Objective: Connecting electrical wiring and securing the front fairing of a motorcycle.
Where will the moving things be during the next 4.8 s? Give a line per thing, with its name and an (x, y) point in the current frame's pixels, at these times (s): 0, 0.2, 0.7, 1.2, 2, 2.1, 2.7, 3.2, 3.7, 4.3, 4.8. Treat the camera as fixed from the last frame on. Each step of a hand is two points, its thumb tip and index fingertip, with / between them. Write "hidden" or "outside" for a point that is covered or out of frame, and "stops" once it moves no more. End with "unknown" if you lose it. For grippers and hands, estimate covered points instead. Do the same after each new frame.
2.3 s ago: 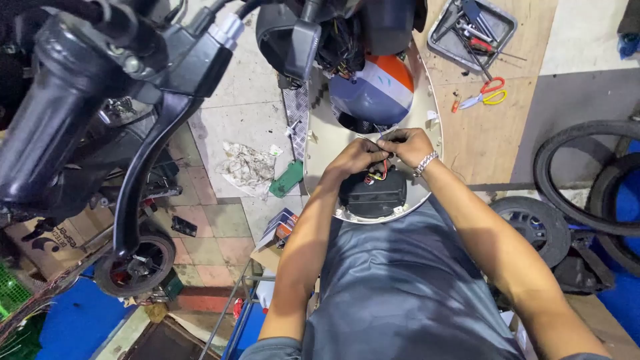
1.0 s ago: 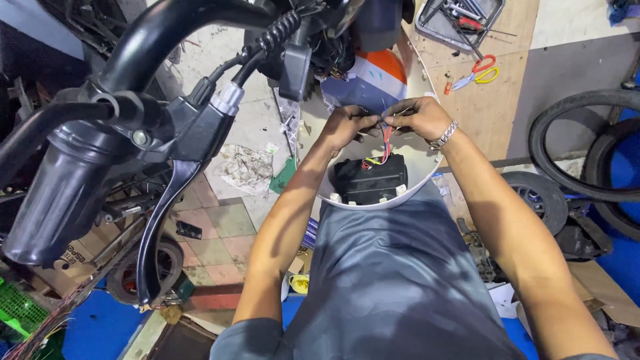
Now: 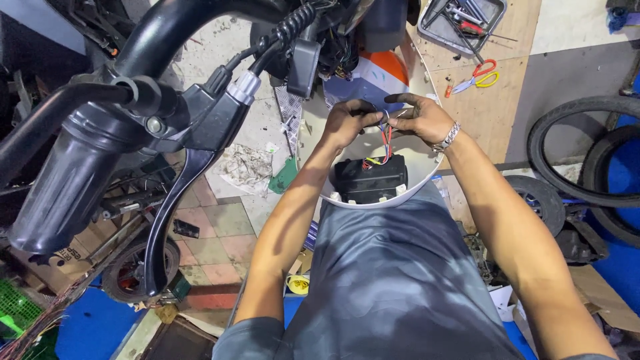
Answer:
bundle of colored wires: (386, 138) (387, 138) (387, 138) (387, 135) (386, 135) (386, 133) (386, 132) (382, 128) stops
left hand: (387, 115)/(379, 110) (379, 116)/(374, 111) (379, 109)/(377, 106) (381, 109)/(380, 103) (363, 86)/(357, 80) (360, 79)/(357, 76) (356, 84)/(356, 92) (358, 85)/(357, 93) (361, 89)/(357, 95) stops
right hand: (389, 122)/(389, 99) (389, 128)/(389, 105) (387, 121)/(387, 112) (388, 115)/(392, 108) (380, 114)/(381, 108) (380, 113)/(382, 107) (372, 104)/(376, 99) (371, 100)/(374, 95) (374, 101)/(371, 94) (378, 101)/(377, 94) (378, 96)/(373, 91)

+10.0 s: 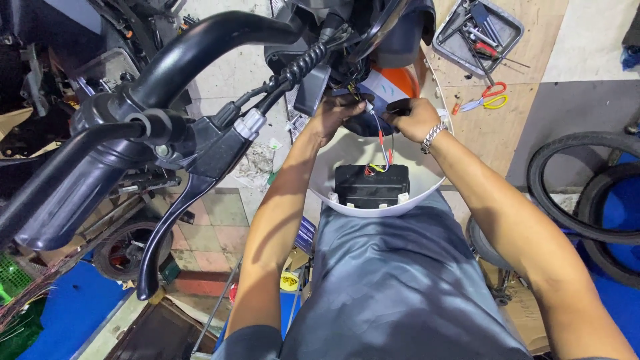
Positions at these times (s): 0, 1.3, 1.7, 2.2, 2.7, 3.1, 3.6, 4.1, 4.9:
right hand: (386, 118)/(388, 109) (380, 118)/(381, 112) (381, 117)/(380, 110) (384, 117)/(382, 108) (389, 125)/(388, 119) (387, 135)/(392, 135) (383, 125)/(384, 116) (383, 119)/(382, 111) (393, 140)/(393, 134)

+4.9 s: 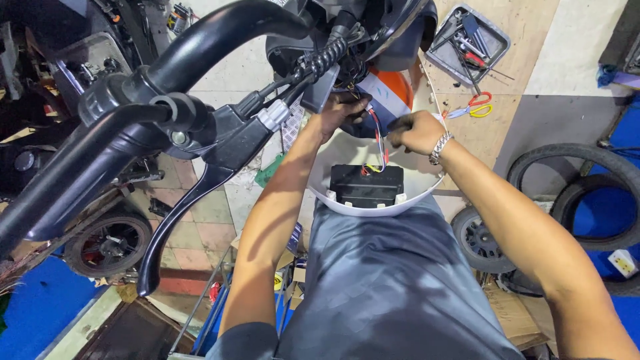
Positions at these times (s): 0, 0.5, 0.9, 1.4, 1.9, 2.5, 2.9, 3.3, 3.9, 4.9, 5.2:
left hand: (373, 101)/(368, 102) (371, 107)/(365, 101) (365, 120)/(362, 112) (363, 115)/(360, 111) (367, 103)/(364, 108) stops
right hand: (390, 142)/(389, 136) (383, 149)/(385, 141) (376, 140)/(380, 133) (373, 130)/(376, 123) (373, 122)/(374, 107) (375, 125)/(375, 113) (369, 121)/(377, 105) (378, 122)/(377, 116) (376, 120)/(374, 110) (391, 149)/(387, 141) (383, 147)/(388, 133)

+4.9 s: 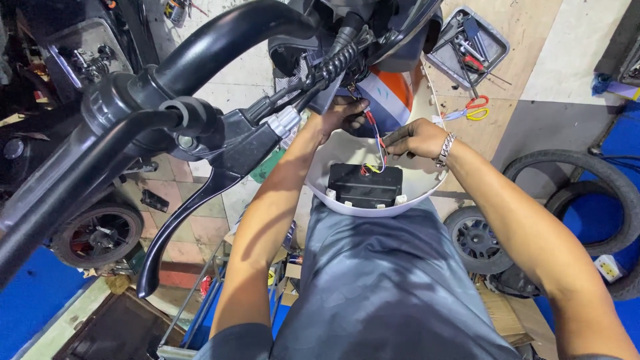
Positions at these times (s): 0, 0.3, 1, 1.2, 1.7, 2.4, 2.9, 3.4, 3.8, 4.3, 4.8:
right hand: (390, 149)/(386, 141) (381, 147)/(387, 133) (380, 130)/(384, 124) (380, 128)/(382, 121) (384, 133)/(388, 124) (388, 138)/(388, 128) (390, 163)/(382, 154) (380, 130)/(382, 125) (376, 119)/(376, 112) (380, 116)/(380, 105) (374, 116)/(373, 102)

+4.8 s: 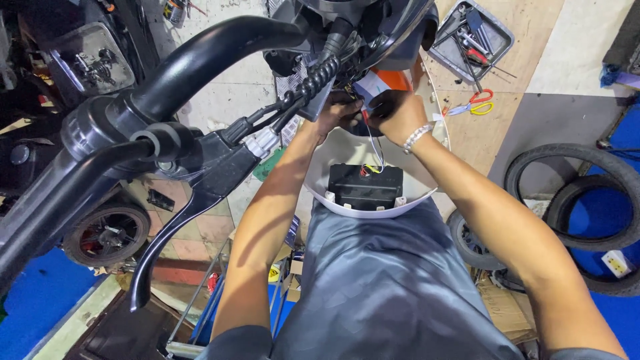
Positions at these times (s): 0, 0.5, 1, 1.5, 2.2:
left hand: (367, 104)/(360, 103) (366, 104)/(361, 102) (369, 126)/(363, 121) (372, 131)/(368, 132) (398, 214)/(387, 198)
right hand: (371, 116)/(370, 103) (371, 120)/(372, 111) (372, 139)/(376, 135) (373, 146)/(374, 143) (439, 181)/(434, 173)

